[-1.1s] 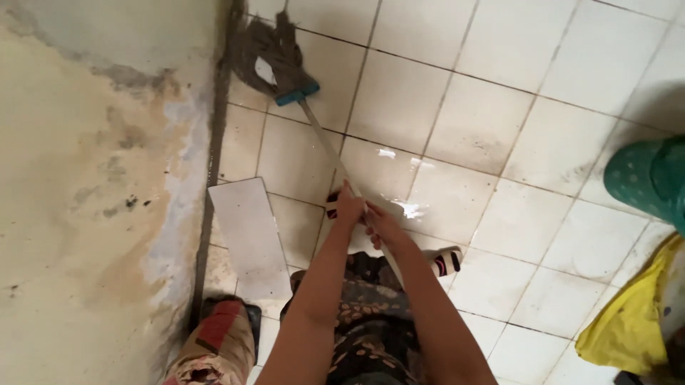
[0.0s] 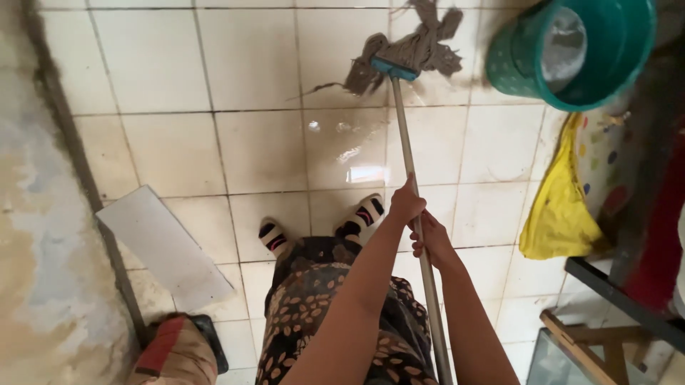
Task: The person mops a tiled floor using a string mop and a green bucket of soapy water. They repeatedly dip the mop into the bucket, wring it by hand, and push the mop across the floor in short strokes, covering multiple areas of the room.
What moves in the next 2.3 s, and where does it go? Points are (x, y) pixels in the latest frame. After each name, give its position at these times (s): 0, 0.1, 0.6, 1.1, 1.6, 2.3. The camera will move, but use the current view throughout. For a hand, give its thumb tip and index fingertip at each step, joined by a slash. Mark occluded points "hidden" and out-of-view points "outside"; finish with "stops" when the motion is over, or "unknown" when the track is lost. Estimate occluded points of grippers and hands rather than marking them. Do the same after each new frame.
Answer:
string mop with blue clamp: (394, 71) (366, 68) (161, 109) (115, 176) (184, 117) (444, 60)
left hand: (424, 206)/(413, 173) (406, 201)/(393, 169) (266, 200)/(249, 181) (238, 217)/(218, 211) (294, 173)/(271, 168) (447, 115)/(434, 88)
right hand: (420, 212)/(420, 207) (400, 209)/(401, 204) (251, 218)/(258, 209) (230, 235)/(234, 226) (300, 196)/(299, 180) (466, 129)/(466, 121)

